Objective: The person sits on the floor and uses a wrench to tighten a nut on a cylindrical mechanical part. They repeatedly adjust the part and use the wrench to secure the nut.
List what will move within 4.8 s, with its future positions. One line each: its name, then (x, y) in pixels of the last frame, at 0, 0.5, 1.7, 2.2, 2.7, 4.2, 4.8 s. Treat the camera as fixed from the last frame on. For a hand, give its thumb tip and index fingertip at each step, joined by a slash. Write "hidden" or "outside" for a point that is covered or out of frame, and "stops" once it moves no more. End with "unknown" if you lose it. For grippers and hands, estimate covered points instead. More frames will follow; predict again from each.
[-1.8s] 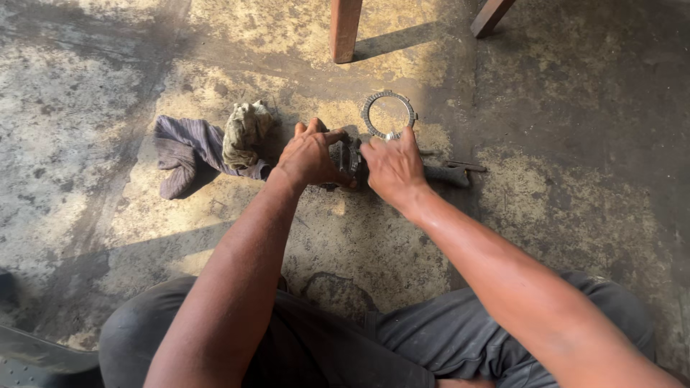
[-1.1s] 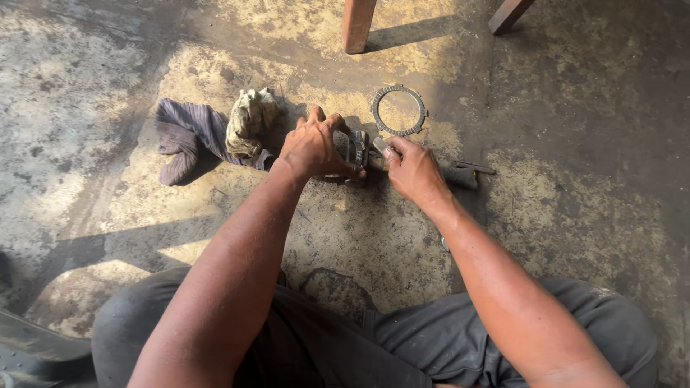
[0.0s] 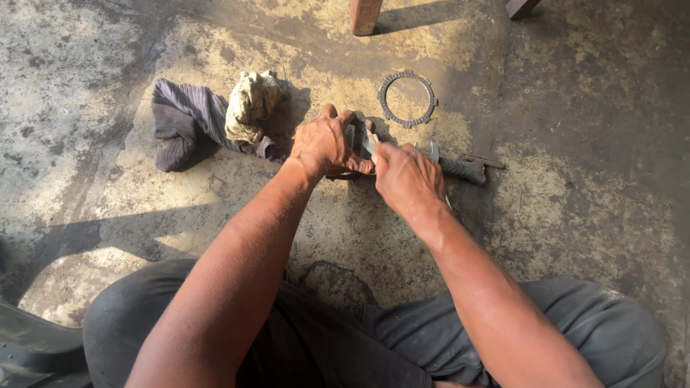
flat steel scraper blade: (377, 152) (377, 155) (381, 150) (379, 153) (378, 158) (391, 132) (376, 147)
left hand: (375, 175)/(351, 116) (373, 174)/(353, 114) (368, 172)/(354, 114) (363, 173)/(346, 114) (368, 174)/(353, 115) (358, 179)/(351, 100) (356, 171)/(355, 101)
right hand: (381, 158)/(382, 151) (382, 166)/(384, 153) (382, 156)/(385, 155) (388, 157)/(388, 173) (379, 161)/(379, 160) (384, 125)/(383, 125) (378, 155)/(374, 159)

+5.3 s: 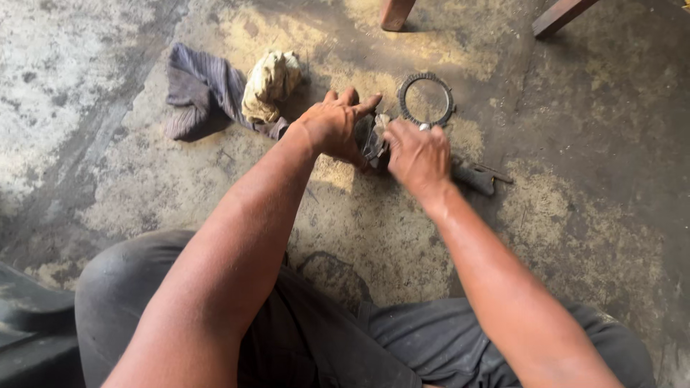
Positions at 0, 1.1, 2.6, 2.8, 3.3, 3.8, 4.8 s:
worn toothed clutch plate ring: (359, 138) (363, 133) (365, 133) (362, 131) (359, 125) stops
flat steel scraper blade: (402, 128) (418, 146) hidden (407, 239) stops
silver open-ended wrench: (458, 197) (458, 197) (458, 197) (458, 197) (439, 155) (425, 160) (427, 160)
left hand: (368, 178)/(382, 95) (372, 174)/(384, 89) (370, 173)/(381, 91) (371, 166)/(370, 83) (354, 102)/(364, 95) (342, 86)/(336, 92) (351, 87)/(347, 90)
right hand: (388, 142)/(391, 147) (383, 145)/(387, 156) (397, 195)/(403, 191) (434, 208)/(459, 199) (427, 167)/(422, 144) (427, 170)/(429, 146) (421, 156)/(420, 126)

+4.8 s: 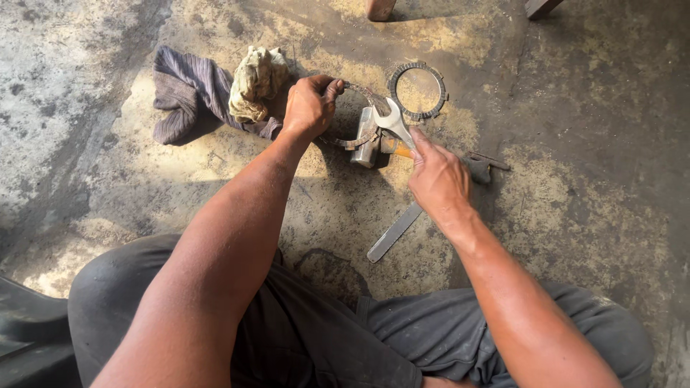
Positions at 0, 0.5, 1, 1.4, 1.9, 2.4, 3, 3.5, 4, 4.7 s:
worn toothed clutch plate ring: (349, 115) (350, 116) (350, 112) (348, 118) (347, 116) (347, 114) (350, 107) (348, 110) (353, 117) (366, 148)
silver open-ended wrench: (415, 149) (414, 149) (425, 128) (414, 146) (417, 144) (419, 142) (428, 129) (412, 145) (423, 135) (408, 144)
left hand: (342, 81)/(338, 83) (341, 80)/(337, 83) (339, 80)/(336, 82) (338, 80)/(337, 83) (339, 78)/(336, 84) (338, 77)/(333, 81) (338, 78)/(331, 84) (336, 77)/(332, 81) (334, 85)/(325, 95) (357, 118)/(358, 113)
right hand: (414, 146)/(412, 116) (419, 144)/(409, 120) (425, 139)/(417, 118) (413, 148)/(413, 120) (417, 147)/(416, 125) (420, 145)/(416, 128) (418, 145)/(420, 123) (412, 155)/(409, 133) (419, 143)/(412, 135) (392, 154)/(395, 138)

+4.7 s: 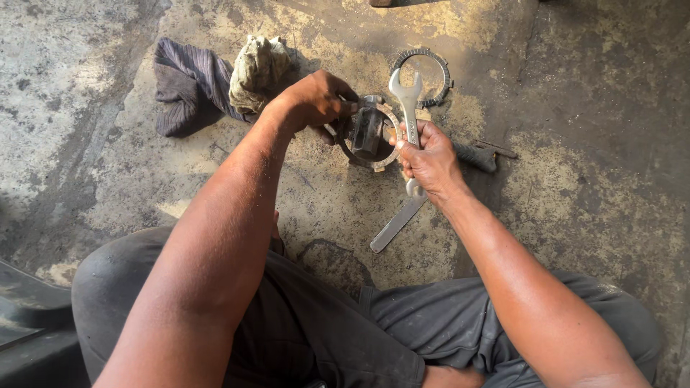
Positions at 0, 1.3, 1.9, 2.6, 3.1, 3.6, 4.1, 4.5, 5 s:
worn toothed clutch plate ring: (369, 137) (364, 142) (363, 143) (364, 144) (364, 145) (362, 148) (361, 151) (366, 141) (361, 139)
silver open-ended wrench: (411, 131) (406, 138) (406, 141) (422, 118) (425, 114) (412, 134) (412, 142) (416, 134) (477, 126)
left hand: (359, 106)/(361, 101) (346, 122)/(355, 110) (344, 125)/(354, 112) (340, 129)/(348, 118) (342, 126)/(351, 119) (341, 128)/(352, 118) (337, 129)/(348, 119) (328, 117)/(351, 111) (338, 114)/(357, 104)
right hand: (395, 143)/(399, 127) (415, 142)/(412, 108) (410, 138)/(403, 110) (414, 126)/(417, 96) (427, 124)/(425, 104) (419, 134)/(413, 112) (414, 137)/(410, 112) (424, 150)/(425, 134) (445, 160)/(456, 135)

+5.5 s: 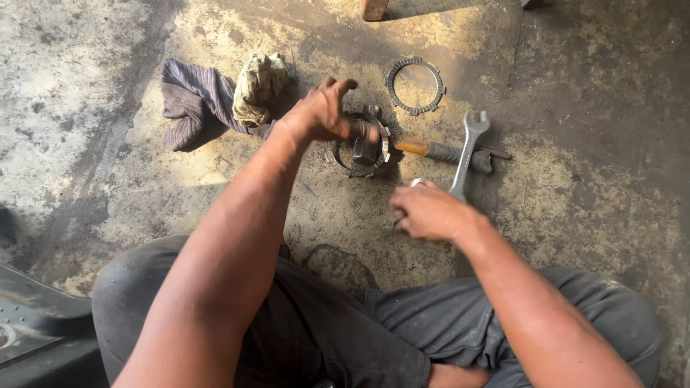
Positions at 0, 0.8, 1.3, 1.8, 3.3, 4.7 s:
worn toothed clutch plate ring: (359, 144) (343, 122) stops
flat steel scraper blade: (410, 194) (396, 131) (387, 118) (385, 108) (388, 109) (391, 105)
left hand: (374, 136)/(352, 82) (337, 169)/(356, 84) (368, 155)/(360, 76) (365, 150)/(366, 91) (362, 152)/(364, 94) (363, 151)/(368, 87)
right hand: (404, 228)/(402, 219) (398, 133)/(398, 125) (386, 123)/(382, 121) (385, 115)/(388, 124) (384, 120)/(387, 128) (382, 111)/(393, 120)

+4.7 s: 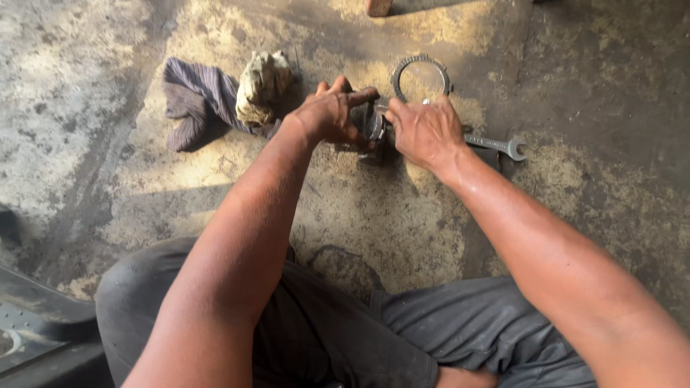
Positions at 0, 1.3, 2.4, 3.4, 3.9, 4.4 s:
flat steel scraper blade: (402, 107) (400, 111) (398, 115) (399, 115) (396, 105) (399, 122)
right hand: (390, 112)/(401, 122) (389, 126)/(397, 135) (391, 127)/(397, 137) (399, 125)/(400, 135) (391, 124)/(397, 131) (389, 125)/(397, 135)

